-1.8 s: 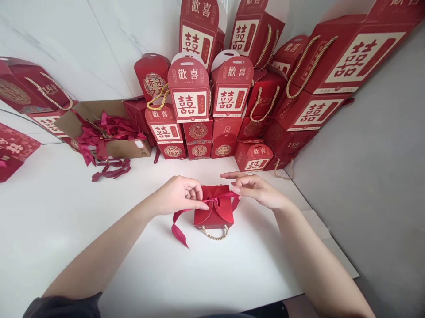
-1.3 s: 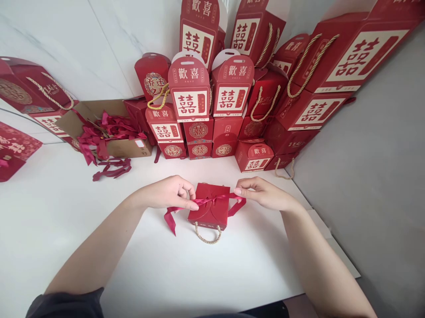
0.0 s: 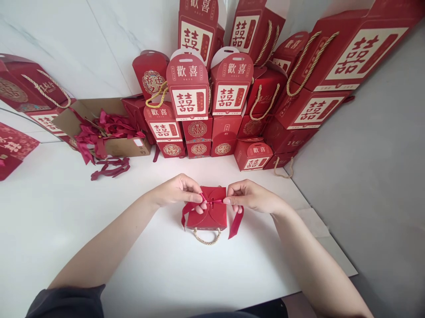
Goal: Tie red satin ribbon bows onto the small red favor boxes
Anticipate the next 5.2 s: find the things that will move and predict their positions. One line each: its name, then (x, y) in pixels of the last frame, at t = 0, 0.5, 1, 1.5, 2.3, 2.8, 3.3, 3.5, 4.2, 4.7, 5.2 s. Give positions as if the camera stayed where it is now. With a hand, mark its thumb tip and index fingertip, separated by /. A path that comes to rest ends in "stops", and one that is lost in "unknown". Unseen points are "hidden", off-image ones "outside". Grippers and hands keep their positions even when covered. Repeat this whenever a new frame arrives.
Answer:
left hand: (204, 201)/(203, 205) (208, 206)/(213, 195) (211, 201)/(212, 202) (211, 198)/(202, 195) (211, 203)/(204, 195) (203, 196)/(207, 196) (206, 193)/(204, 196) (205, 191)/(196, 195) (196, 195)/(191, 199) (182, 200)/(190, 218) (190, 191)/(199, 200)
right hand: (225, 203)/(232, 206) (221, 199)/(211, 201) (213, 195)/(209, 191) (213, 194)/(214, 195) (215, 200)/(210, 203) (212, 197)/(212, 197) (212, 198)/(207, 195) (212, 196)/(211, 196) (225, 190)/(226, 194) (222, 190)/(216, 186) (220, 193)/(223, 196)

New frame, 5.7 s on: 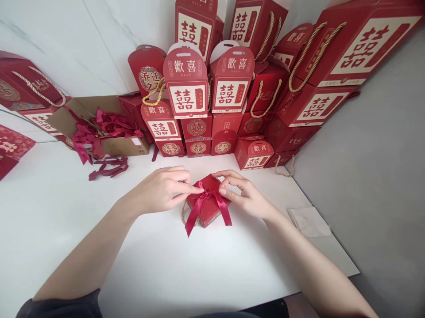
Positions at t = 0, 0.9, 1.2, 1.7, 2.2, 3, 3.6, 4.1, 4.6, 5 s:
red satin bow ribbon: (208, 194) (208, 193) (210, 194) (210, 193) (209, 193) (208, 192) (213, 198) (212, 198) (213, 195) (215, 199)
left hand: (188, 189)/(203, 194) (193, 187)/(198, 188) (206, 198)/(194, 195) (207, 204)/(195, 195) (202, 184)/(194, 194) (203, 180)/(194, 192) (210, 208)/(199, 198) (209, 209)/(195, 200) (197, 210)/(181, 217) (195, 215)/(184, 217)
right hand: (221, 191)/(222, 195) (221, 190)/(222, 197) (219, 190)/(224, 198) (222, 184)/(227, 195) (224, 184)/(228, 194) (234, 196)/(230, 206) (243, 203)/(238, 204) (224, 192)/(229, 200) (223, 188)/(229, 200) (223, 186)/(233, 199)

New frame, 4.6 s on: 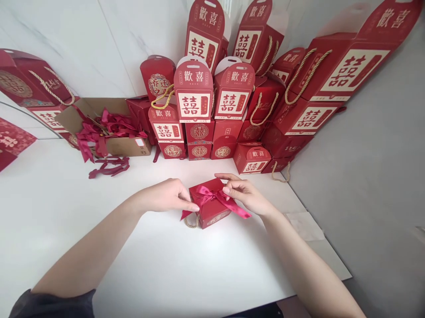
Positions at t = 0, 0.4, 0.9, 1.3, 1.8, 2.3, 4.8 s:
red favor box with gold rope handles: (212, 204) (214, 206) (215, 206) (213, 204) (209, 195) (206, 192) (204, 198)
red satin bow ribbon: (214, 195) (216, 199) (216, 196) (213, 193) (207, 185) (204, 182) (204, 187)
left hand: (198, 209)/(182, 215) (196, 213)/(185, 216) (208, 197)/(203, 199) (204, 185)/(191, 193) (199, 181)/(191, 190) (199, 183)/(189, 191) (200, 181)/(185, 190)
right hand: (223, 189)/(229, 200) (223, 187)/(232, 199) (226, 187)/(230, 199) (226, 187)/(231, 200) (233, 178)/(229, 183) (229, 182)/(230, 190) unknown

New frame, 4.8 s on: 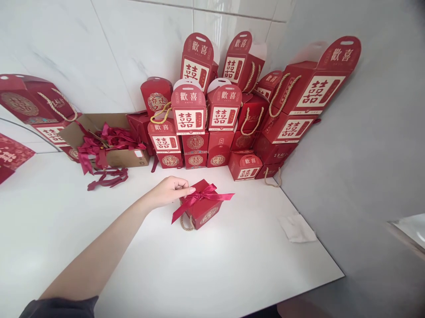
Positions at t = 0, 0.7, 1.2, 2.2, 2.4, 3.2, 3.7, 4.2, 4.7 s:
red satin bow ribbon: (201, 194) (202, 194) (201, 195) (203, 197) (203, 197) (203, 197) (201, 204) stops
left hand: (197, 189)/(184, 198) (199, 189)/(187, 198) (197, 189)/(184, 197) (205, 200)/(181, 198) (204, 200)/(181, 197) (203, 200)/(183, 199) (201, 203)/(180, 199) (205, 204)/(201, 202) (204, 206)/(199, 206)

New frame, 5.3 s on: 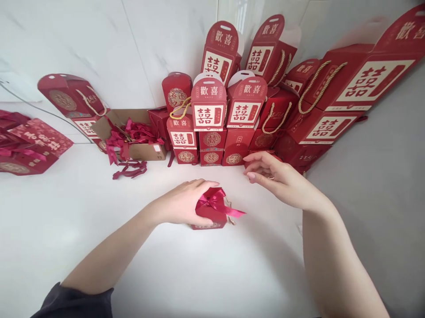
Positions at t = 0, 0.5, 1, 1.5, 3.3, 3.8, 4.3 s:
red favor box with gold rope handles: (210, 210) (122, 204) (11, 197) stops
small red double-happiness favor box: (263, 165) (263, 165) (263, 166) (255, 171) (214, 203) (217, 195) (216, 195)
right hand: (251, 174)/(246, 163) (267, 173)/(260, 161) (277, 158)/(274, 154) (261, 167)/(256, 150) (232, 209)/(223, 213) (218, 200)/(217, 179) (220, 200)/(216, 180)

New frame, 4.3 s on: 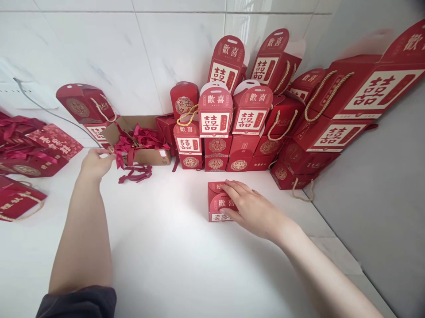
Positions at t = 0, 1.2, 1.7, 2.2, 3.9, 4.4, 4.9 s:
tangle of dark red ribbon: (136, 174) (138, 172) (137, 174) hidden (144, 172) (152, 172) (152, 172)
left hand: (122, 153)/(119, 159) (139, 176)/(142, 178) (131, 172)/(125, 169) unknown

